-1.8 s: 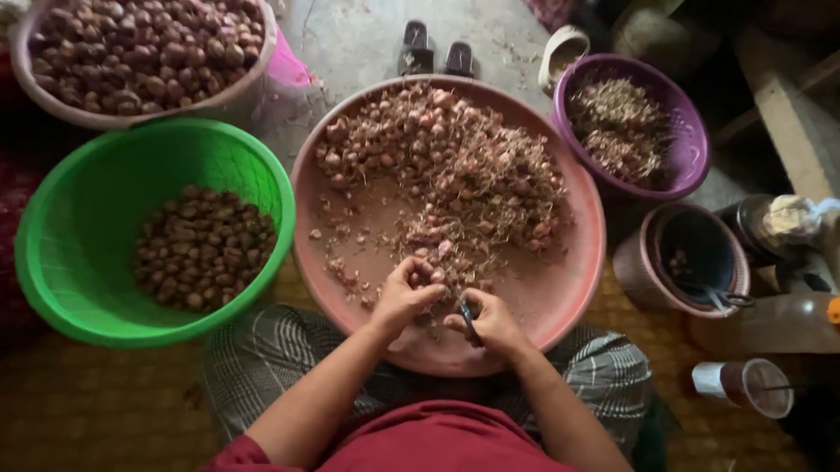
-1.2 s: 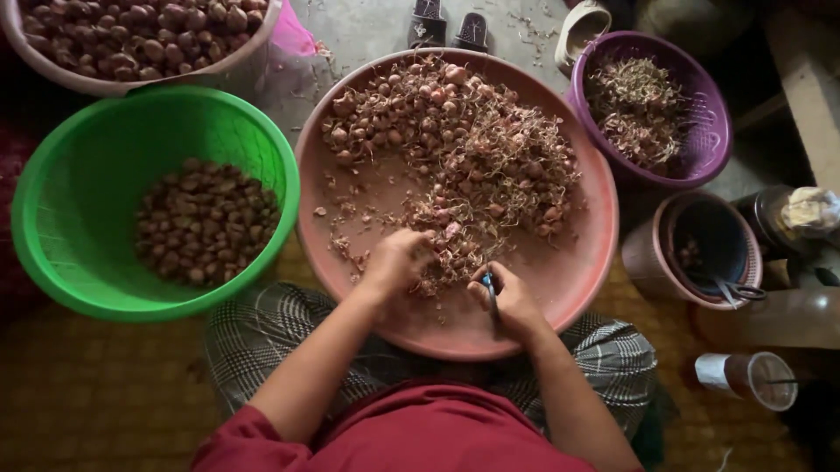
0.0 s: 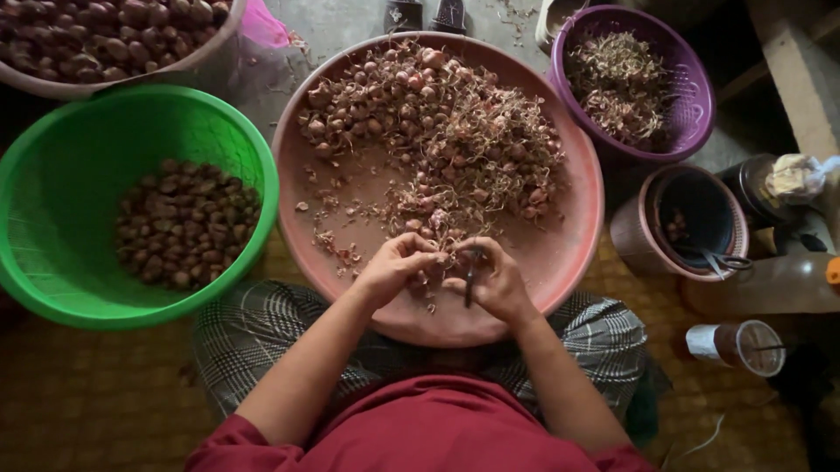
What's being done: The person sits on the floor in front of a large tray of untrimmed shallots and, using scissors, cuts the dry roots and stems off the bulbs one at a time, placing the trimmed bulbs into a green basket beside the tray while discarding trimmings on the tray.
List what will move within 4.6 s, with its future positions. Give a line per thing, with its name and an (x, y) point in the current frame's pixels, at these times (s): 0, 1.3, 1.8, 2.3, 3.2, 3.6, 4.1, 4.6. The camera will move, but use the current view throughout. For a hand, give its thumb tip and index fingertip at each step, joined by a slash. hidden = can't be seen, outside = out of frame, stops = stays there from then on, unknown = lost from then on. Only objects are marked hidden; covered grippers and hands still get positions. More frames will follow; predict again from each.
scissors with black and blue handles: (470, 273) (494, 240) (457, 266) (475, 273) (477, 266) (473, 259) (456, 281) (460, 276)
small shallot bulb: hidden hidden hidden hidden hidden (442, 263) (426, 256) (418, 246)
left hand: (434, 256)/(434, 254) (297, 210)/(293, 184) (418, 273)/(411, 262) (425, 252)/(423, 244) (415, 272)/(422, 263) (446, 269)/(439, 268) (426, 254)/(422, 253) (422, 247)/(412, 245)
right hand: (451, 283)/(463, 253) (476, 250)/(476, 237) (437, 278)/(444, 252) (452, 281)/(468, 262) (456, 274)/(465, 255) (446, 270)/(458, 247) (438, 301)/(453, 281) (441, 292)/(456, 281)

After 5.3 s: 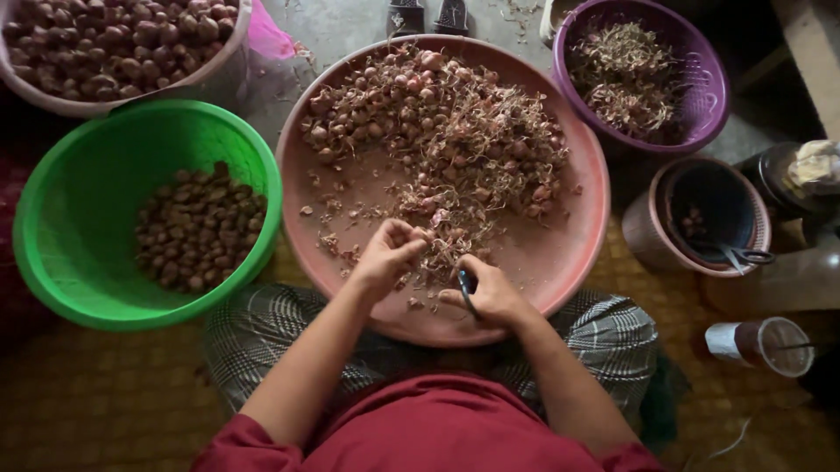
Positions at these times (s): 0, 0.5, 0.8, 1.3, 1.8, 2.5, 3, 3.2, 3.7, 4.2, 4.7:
scissors with black and blue handles: (463, 281) (457, 282) (467, 281) (482, 270) (492, 268) (481, 279) (491, 268) (477, 273) (481, 277) (494, 255) (488, 270)
small shallot bulb: hidden (432, 252) (431, 249) (410, 238) hidden hidden hidden hidden hidden hidden hidden
small shallot bulb: hidden hidden hidden hidden (425, 212) (447, 252) (440, 237) (439, 234) (443, 245) hidden hidden
left hand: (419, 240)/(410, 233) (429, 256)/(421, 252) (429, 255)/(419, 249) (410, 242)/(402, 232) (414, 231)/(425, 229) (445, 253)/(450, 255) (430, 240)/(432, 229) (429, 240)/(431, 226) (439, 247)/(438, 240) (445, 236)/(437, 226) (438, 224)/(439, 220)
right hand: (440, 296)/(458, 276) (437, 296)/(456, 285) (441, 296)/(462, 270) (455, 276)/(474, 264) (466, 267)/(484, 259) (458, 297)/(469, 284) (465, 277)/(476, 265) (452, 289)/(467, 272) (455, 291)/(465, 284) (467, 258)/(476, 250) (467, 283)/(475, 275)

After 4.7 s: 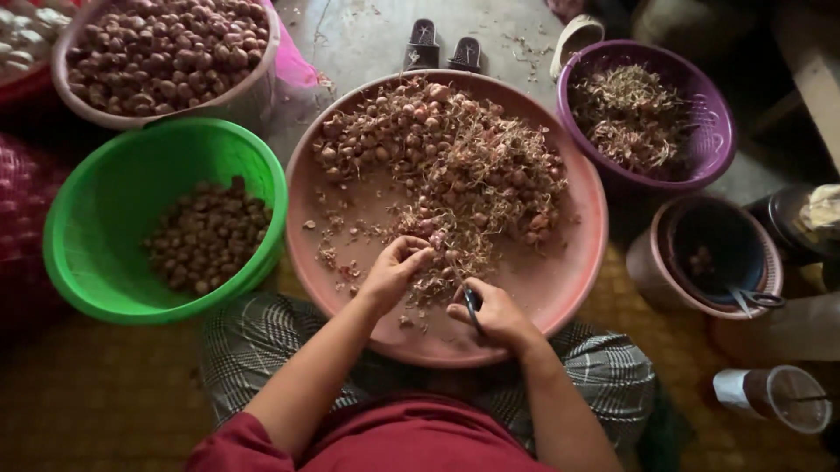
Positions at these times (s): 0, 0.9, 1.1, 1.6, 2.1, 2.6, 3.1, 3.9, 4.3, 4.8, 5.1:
scissors with black and blue handles: (469, 300) (483, 300) (481, 304) (485, 296) (427, 317) (406, 331) (381, 346) stops
plastic drink cup with straw: (770, 393) (770, 393) (770, 393) (770, 393) (770, 393) (770, 393) (754, 399) (748, 398) (755, 421) outside outside
small shallot bulb: (432, 248) (437, 260) (447, 276) hidden hidden hidden hidden hidden hidden hidden hidden
left hand: (427, 251)/(429, 248) (437, 262)/(437, 262) (449, 279)/(448, 278) (350, 225)/(350, 216) (429, 285)/(434, 279) (388, 305)/(398, 291) (406, 337)/(423, 290) (416, 286)/(427, 272) (402, 220)/(414, 200) (385, 223)/(383, 220) (387, 222)/(388, 217)
right hand: (450, 312)/(461, 305) (457, 317)/(473, 307) (452, 317)/(468, 307) (457, 300)/(471, 285) (422, 312)/(433, 290) (427, 338)/(435, 334) (733, 408)/(817, 450) (749, 366)/outside (761, 444)/outside outside outside

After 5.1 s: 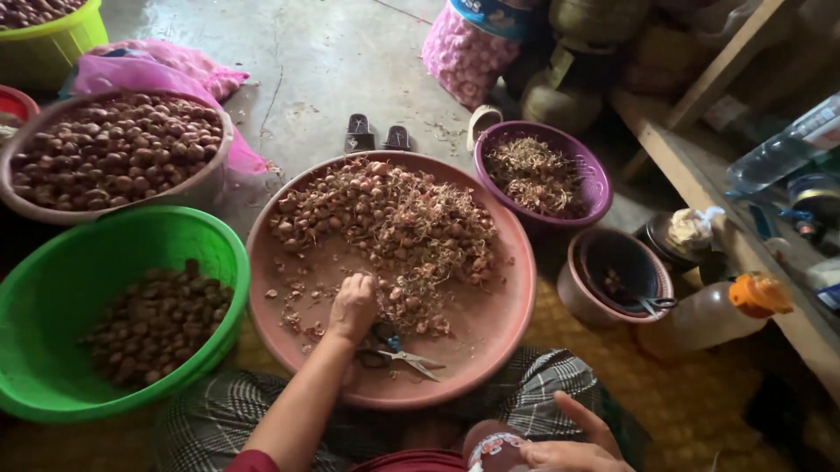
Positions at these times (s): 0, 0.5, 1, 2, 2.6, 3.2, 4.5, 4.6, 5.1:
scissors with black and blue handles: (396, 354) (396, 354) (396, 354) (396, 354) (396, 354) (396, 354) (396, 354) (396, 354) (394, 334)
plastic drink cup with straw: (499, 451) (483, 456) (499, 463) (500, 457) (505, 462) outside (681, 386) (670, 382) (670, 382)
left hand: (374, 285)/(374, 281) (369, 294)/(368, 287) (364, 294)/(367, 288) (361, 298)/(362, 289) (366, 297)/(361, 286) (379, 285)/(378, 276) (382, 267)/(387, 260) (376, 264)/(380, 259) (347, 271)/(354, 265)
right hand: (507, 468)/(547, 405) (493, 463)/(524, 403) outside/(544, 440) outside/(547, 460) outside/(541, 455) outside/(551, 470) (677, 372)/(734, 377) (661, 365)/(690, 361) (412, 343)/(404, 321)

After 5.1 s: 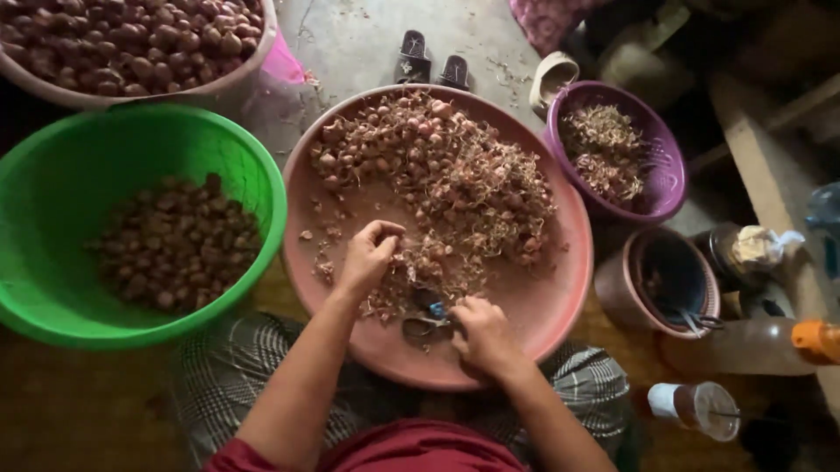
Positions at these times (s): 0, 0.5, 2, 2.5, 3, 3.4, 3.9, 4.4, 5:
scissors with black and blue handles: (436, 319) (446, 275) (466, 283) (451, 279) (451, 291) (457, 302) (480, 283) (493, 272) (467, 306)
small shallot bulb: hidden hidden (404, 224) (417, 239) (426, 246) (434, 262) hidden hidden hidden
left hand: (395, 237)/(403, 232) (436, 265)/(434, 268) (400, 227)/(403, 214) (417, 244)/(418, 236) (423, 249)/(422, 242) (428, 262)/(428, 256) (453, 241)/(452, 232) (478, 276)/(473, 270) (466, 273)/(461, 260)
right hand: (457, 334)/(452, 309) (461, 254)/(457, 253) (450, 285)/(457, 260) (438, 286)/(439, 267) (431, 299)/(437, 278) (440, 301)/(441, 289) (473, 280)/(473, 274) (486, 281)/(497, 264) (462, 316)/(481, 301)

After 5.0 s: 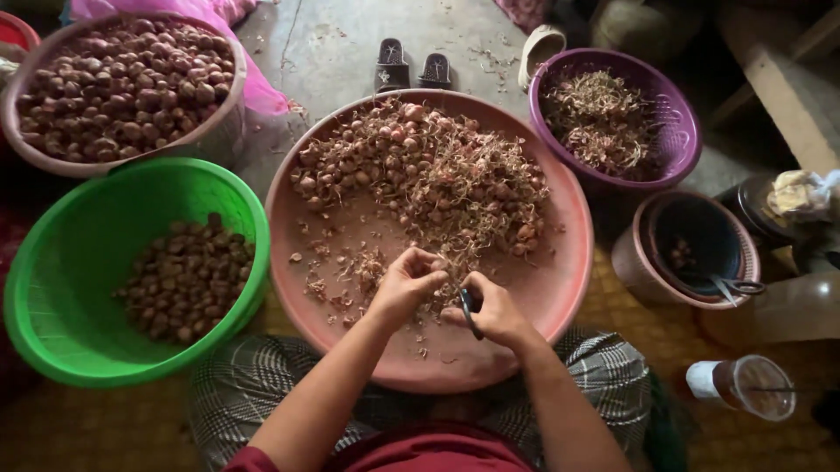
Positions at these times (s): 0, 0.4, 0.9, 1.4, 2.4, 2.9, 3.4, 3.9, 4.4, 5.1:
scissors with black and blue handles: (466, 302) (480, 295) (488, 285) (478, 292) (487, 298) (481, 300) (488, 295) (472, 292) stops
small shallot bulb: hidden hidden hidden (430, 247) (435, 272) (436, 279) hidden hidden hidden hidden
small shallot bulb: hidden hidden hidden hidden hidden hidden hidden (426, 277) (445, 285) (451, 290)
left hand: (443, 271)/(438, 258) (421, 262)/(420, 257) (421, 244)/(411, 240) (424, 245)/(421, 247) (438, 271)/(435, 268) (442, 276)/(440, 272) (359, 258)/(367, 247) (417, 279)/(418, 273) (445, 289)/(447, 285) (451, 294)/(449, 289)
right hand: (443, 315)/(464, 297) (460, 300)/(472, 283) (465, 289)/(474, 282) (452, 301)/(463, 279) (461, 309)/(481, 286) (465, 306)/(476, 295) (468, 299)/(475, 288) (448, 304)/(462, 273) (454, 301)/(461, 280) (455, 302)/(460, 278)

